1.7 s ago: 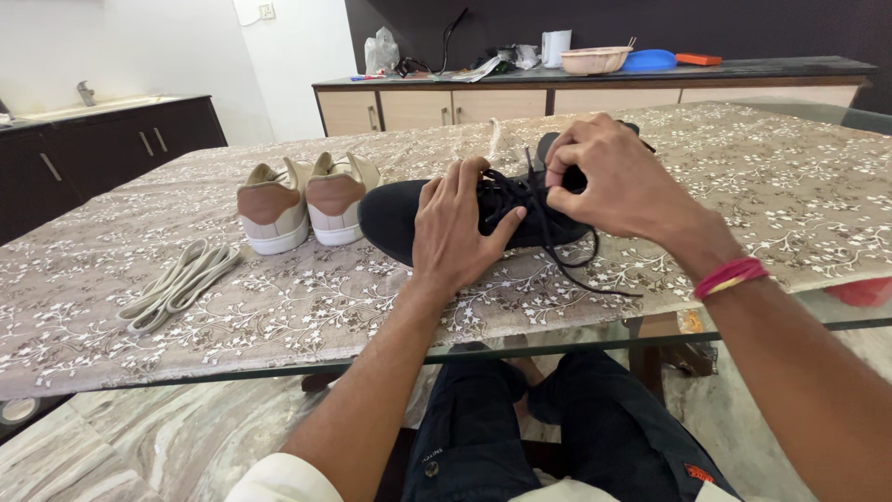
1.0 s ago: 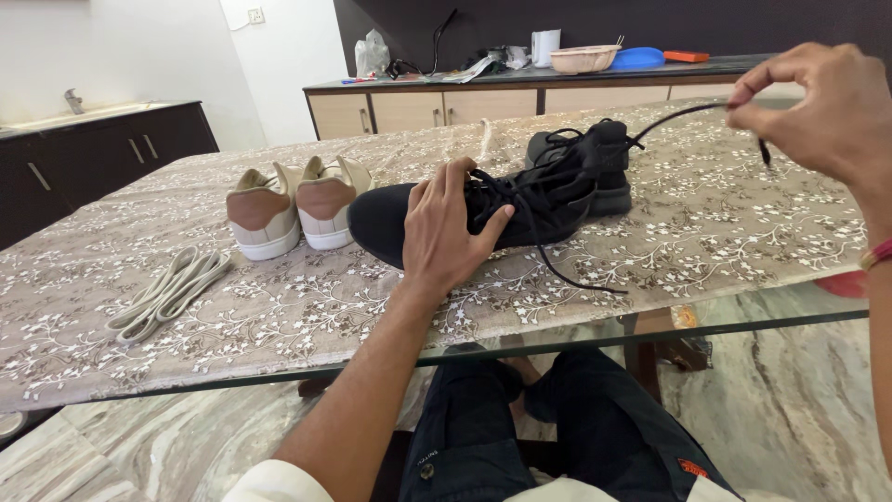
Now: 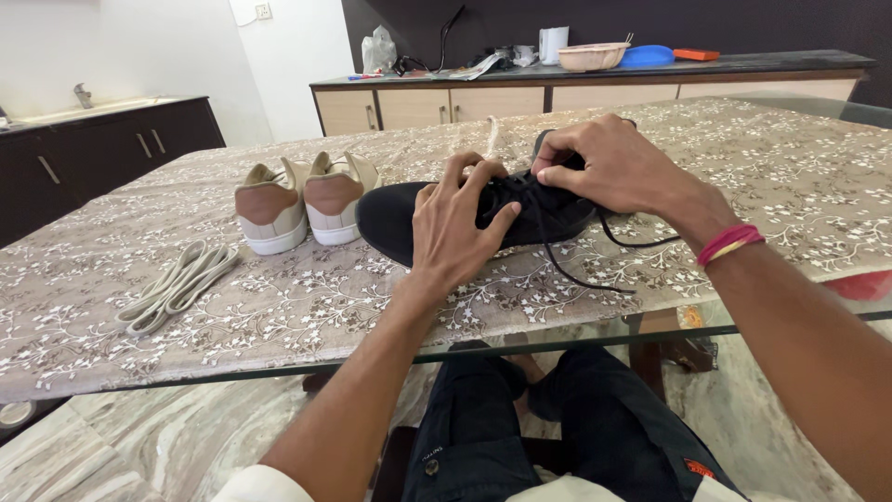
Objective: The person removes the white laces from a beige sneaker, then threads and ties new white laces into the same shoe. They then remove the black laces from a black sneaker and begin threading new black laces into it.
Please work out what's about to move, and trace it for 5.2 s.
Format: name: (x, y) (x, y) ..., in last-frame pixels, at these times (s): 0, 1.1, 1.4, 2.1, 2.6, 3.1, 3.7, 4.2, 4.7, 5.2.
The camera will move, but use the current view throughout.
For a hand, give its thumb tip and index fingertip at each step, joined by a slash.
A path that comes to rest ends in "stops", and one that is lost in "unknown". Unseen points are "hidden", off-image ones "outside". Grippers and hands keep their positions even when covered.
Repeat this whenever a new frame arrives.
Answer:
black sneaker: (481, 216) (483, 213) (483, 214) (394, 210) (389, 214) stops
black shoelace: (534, 202) (538, 192) (533, 201) (429, 215) (429, 215) (428, 219) (435, 208) (435, 208) (438, 202) (433, 211)
left hand: (517, 211)/(497, 172) (525, 222)/(494, 176) (510, 236)/(493, 179) (416, 240)/(402, 183) (414, 223)/(399, 180) (421, 223)/(413, 205) (432, 202)/(414, 206) (426, 216)/(418, 222) stops
right hand: (542, 177)/(545, 169) (568, 152)/(566, 149) (557, 185)/(554, 172) (478, 192)/(475, 172) (447, 201)/(452, 177) (437, 195)/(447, 183) (442, 199)/(446, 184) (457, 187)/(461, 176) (465, 167)/(468, 163) (483, 197)/(493, 192)

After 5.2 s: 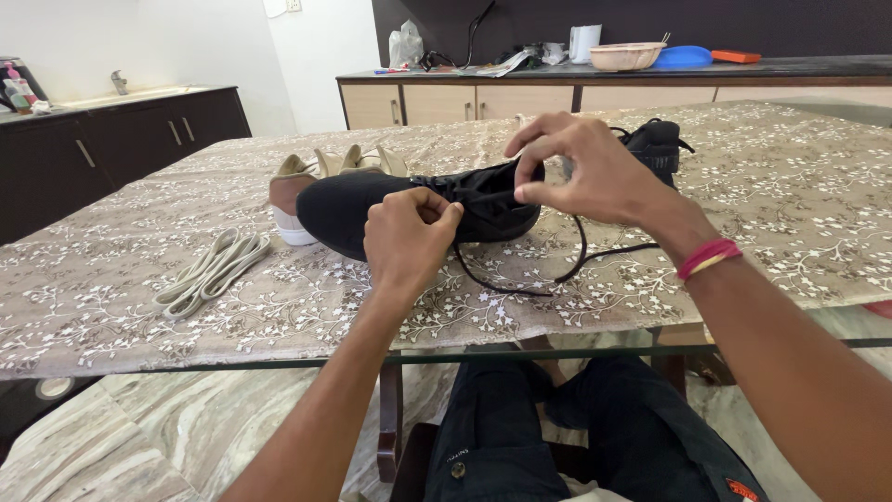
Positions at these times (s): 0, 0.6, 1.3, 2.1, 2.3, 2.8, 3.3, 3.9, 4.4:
black shoelace: (467, 206) (467, 207) (447, 192) (459, 197) (459, 197) (463, 198) (469, 198) (466, 185) (477, 151)
left hand: (457, 207)/(447, 213) (441, 194)/(439, 204) (273, 102)/(285, 87) (424, 208)/(405, 199) (433, 190)/(412, 149) (435, 199)/(435, 186) (474, 210)/(463, 207) (481, 212)/(461, 208) (466, 211)/(458, 200)
right hand: (519, 195)/(528, 190) (501, 190)/(514, 182) (504, 206)/(505, 196) (466, 193)/(448, 184) (463, 195)/(453, 185) (471, 160)/(459, 156) (479, 178)/(452, 166) (467, 166)/(453, 153) (507, 93)/(510, 77)

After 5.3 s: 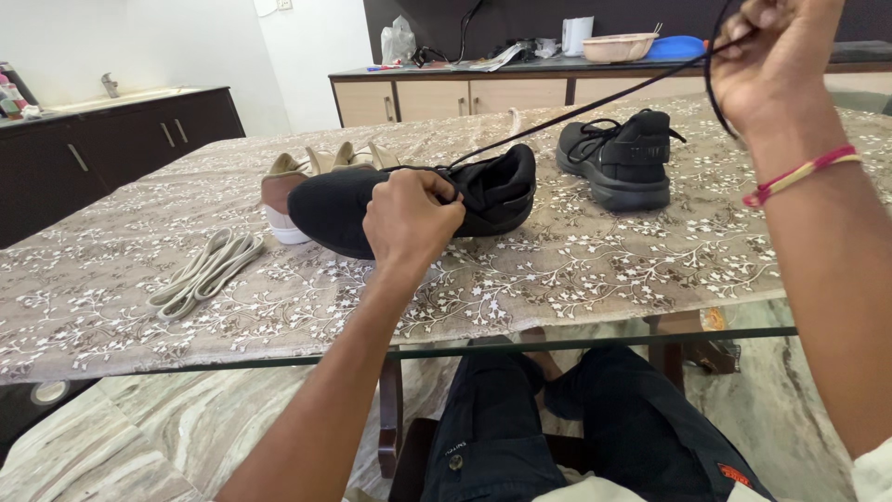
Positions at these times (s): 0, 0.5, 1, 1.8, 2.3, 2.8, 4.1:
black shoelace: (557, 120) (466, 152) (427, 181) (446, 180) (455, 173) (451, 183) (453, 204)
left hand: (455, 201)/(450, 193) (474, 160)/(471, 163) (150, 100)/(174, 174) (449, 186)/(431, 188) (444, 199)/(436, 192) (442, 195)/(437, 197) (448, 184)/(445, 174)
right hand: outside/(782, 13) (617, 72)/(624, 67) (568, 97)/(572, 89) (486, 194)/(481, 183) (482, 202)/(478, 193) (477, 208)/(481, 201) (465, 192)/(475, 186)

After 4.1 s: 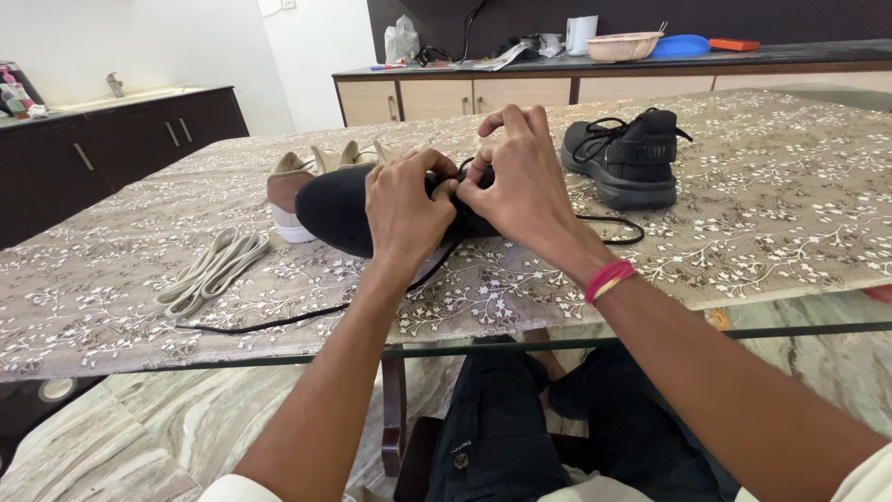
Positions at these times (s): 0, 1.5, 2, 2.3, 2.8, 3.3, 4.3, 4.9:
black shoelace: (457, 202) (456, 200) (451, 201) (454, 197) (453, 190) (466, 172) (457, 166) (460, 219)
left hand: (452, 182)/(449, 172) (443, 174)/(441, 173) (442, 172)/(448, 165) (443, 171)/(452, 163) (442, 175)/(453, 160) (442, 174)/(437, 172) (477, 197)/(447, 206) (468, 209)/(461, 191)
right hand: (469, 190)/(479, 184) (485, 200)/(491, 200) (461, 199)/(486, 195) (460, 177)/(475, 178) (471, 181)/(480, 182) (526, 127)/(528, 139) (539, 83)/outside (487, 190)/(466, 173)

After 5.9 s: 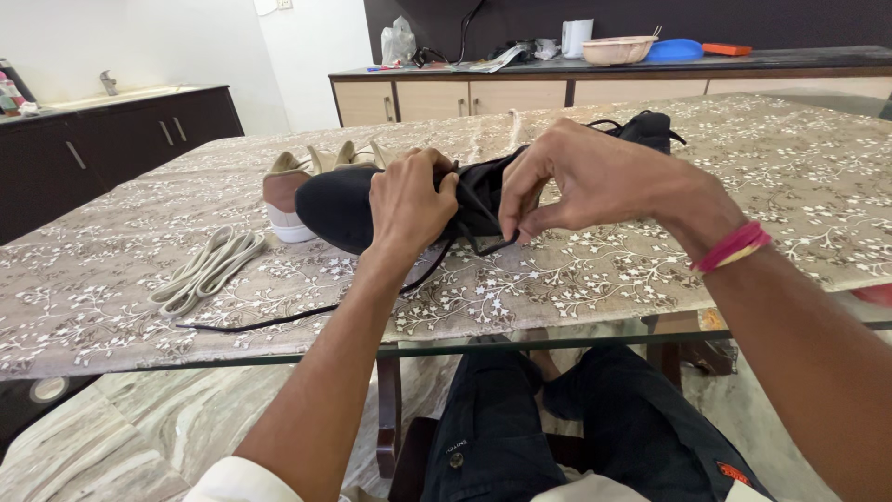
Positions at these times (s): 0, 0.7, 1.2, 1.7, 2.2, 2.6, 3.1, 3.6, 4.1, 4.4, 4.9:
black shoelace: (471, 230) (464, 237) (472, 241) (473, 243) (476, 244) (476, 248) (481, 253) (484, 257) (493, 274) (495, 285) (483, 280)
left hand: (454, 176)/(445, 169) (449, 179)/(450, 167) (452, 181)/(457, 169) (448, 175)/(450, 165) (451, 176)/(454, 160) (450, 179)/(451, 167) (451, 181)/(451, 172) (451, 177)/(449, 169) (446, 173)/(441, 168) (448, 185)/(438, 174) (455, 211)/(447, 196)
right hand: (528, 235)/(505, 232) (478, 178)/(486, 176) (512, 227)/(521, 223) (504, 205)/(513, 195) (465, 190)/(481, 181) (489, 191)/(492, 189) (519, 234)/(521, 230) (537, 264)/(541, 258) (593, 251)/(602, 252) (664, 136)/(674, 126) (487, 173)/(479, 160)

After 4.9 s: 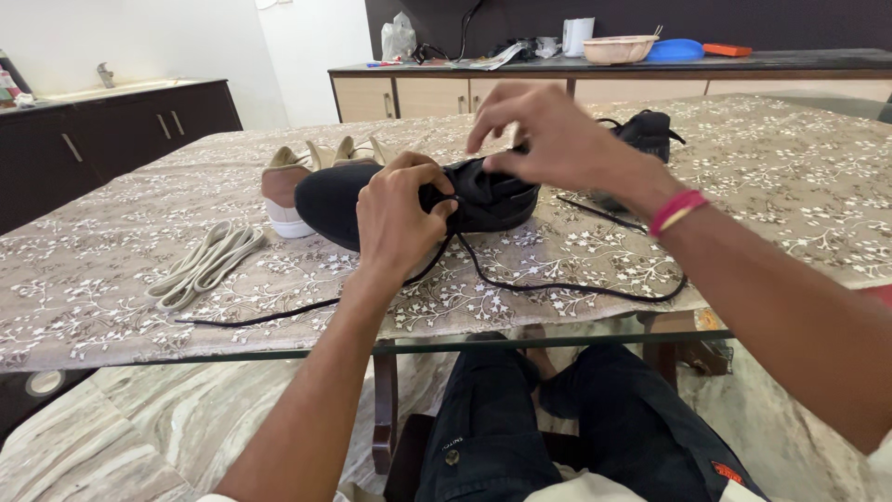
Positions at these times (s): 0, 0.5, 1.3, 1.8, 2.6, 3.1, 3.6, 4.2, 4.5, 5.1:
black sneaker: (417, 201) (417, 201) (419, 200) (419, 201) (421, 201) (420, 201) (454, 221) stops
black shoelace: (482, 276) (466, 258) (462, 254) (456, 251) (458, 251) (460, 252) (471, 267) stops
left hand: (454, 207)/(446, 192) (451, 212)/(447, 195) (455, 213)/(445, 195) (453, 213)/(447, 194) (456, 218)/(449, 195) (451, 213)/(446, 192) (469, 201)/(457, 187) (480, 215)/(460, 190) (473, 202)/(459, 182) (478, 204)/(467, 191)
right hand: (487, 169)/(478, 156) (469, 201)/(464, 187) (470, 196)/(467, 184) (466, 185)/(456, 163) (465, 176)/(462, 162) (480, 200)/(483, 179) (519, 173)/(510, 160) (524, 186)/(505, 191) (491, 183)/(496, 174) (483, 174)/(489, 166)

